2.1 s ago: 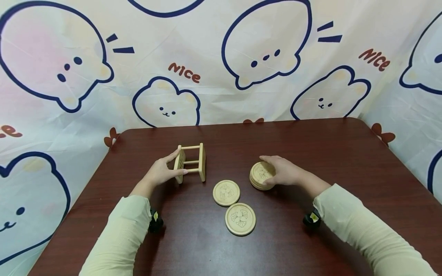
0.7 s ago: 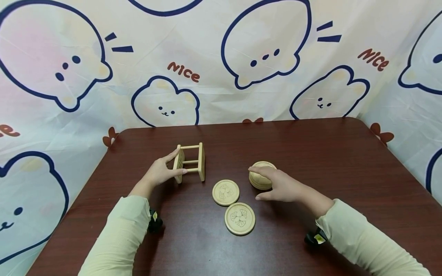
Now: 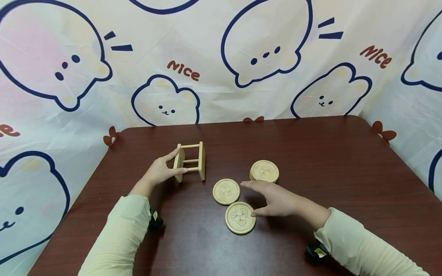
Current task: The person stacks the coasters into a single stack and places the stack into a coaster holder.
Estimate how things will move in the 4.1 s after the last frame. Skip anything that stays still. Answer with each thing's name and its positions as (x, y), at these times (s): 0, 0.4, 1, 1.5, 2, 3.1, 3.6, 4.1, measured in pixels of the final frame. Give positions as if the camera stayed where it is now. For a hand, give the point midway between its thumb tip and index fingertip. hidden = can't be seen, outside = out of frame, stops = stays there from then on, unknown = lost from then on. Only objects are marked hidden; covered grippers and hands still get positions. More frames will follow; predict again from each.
right hand: (242, 198) (240, 206) (239, 212) (236, 215) (237, 218) stops

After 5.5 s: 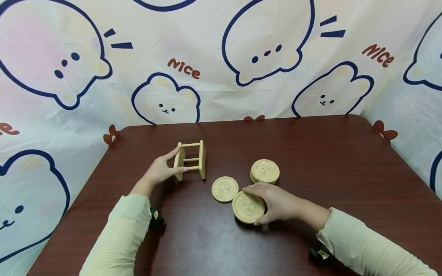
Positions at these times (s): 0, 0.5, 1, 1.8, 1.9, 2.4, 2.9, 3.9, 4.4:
round wooden coaster: (248, 206) (252, 197) (258, 187) (265, 173) (266, 171) stops
right hand: (245, 206) (249, 197) (255, 187) (262, 173) (263, 172) (264, 168) (262, 169) stops

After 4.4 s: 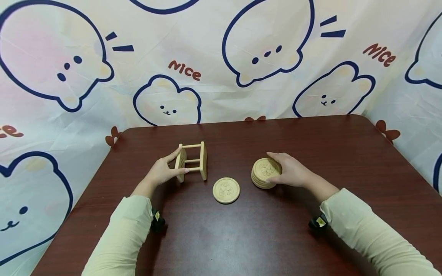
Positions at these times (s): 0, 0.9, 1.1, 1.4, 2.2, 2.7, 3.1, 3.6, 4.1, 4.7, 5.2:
right hand: (262, 167) (249, 171) (247, 174) (242, 178) (228, 188) (223, 191) stops

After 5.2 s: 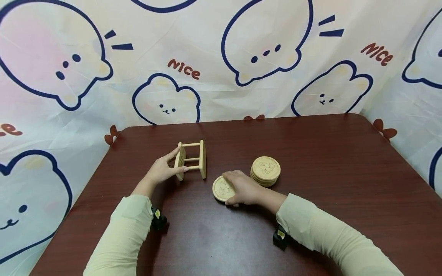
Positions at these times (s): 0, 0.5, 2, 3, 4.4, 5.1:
round wooden coaster: (226, 188) (228, 184) (261, 163) (266, 165) stops
left hand: (180, 156) (180, 156) (179, 156) (180, 156) (180, 155) (195, 149)
right hand: (220, 188) (223, 183) (256, 163) (261, 165) (265, 161) (270, 162)

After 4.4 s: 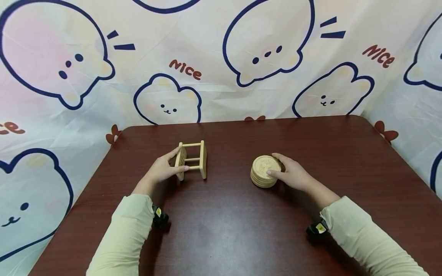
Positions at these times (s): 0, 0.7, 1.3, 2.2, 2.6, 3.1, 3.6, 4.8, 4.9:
left hand: (180, 155) (196, 149) (228, 158) (252, 161) (257, 163) (257, 161) (256, 161) (253, 159) (253, 159)

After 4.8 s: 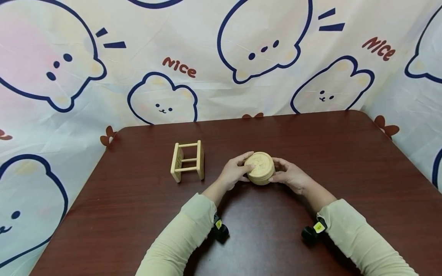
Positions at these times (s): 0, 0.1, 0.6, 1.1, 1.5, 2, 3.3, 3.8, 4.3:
stack of wooden coasters: (260, 168) (260, 168) (258, 168) (255, 168) (254, 170) (247, 169) (213, 151) (202, 148) (195, 145)
left hand: (251, 159) (250, 158) (248, 159) (244, 160) (241, 161) (235, 163) (202, 144) (192, 141) (185, 140)
right hand: (264, 169) (264, 169) (261, 168) (258, 169) (255, 170) (249, 168) (214, 150) (202, 146) (194, 143)

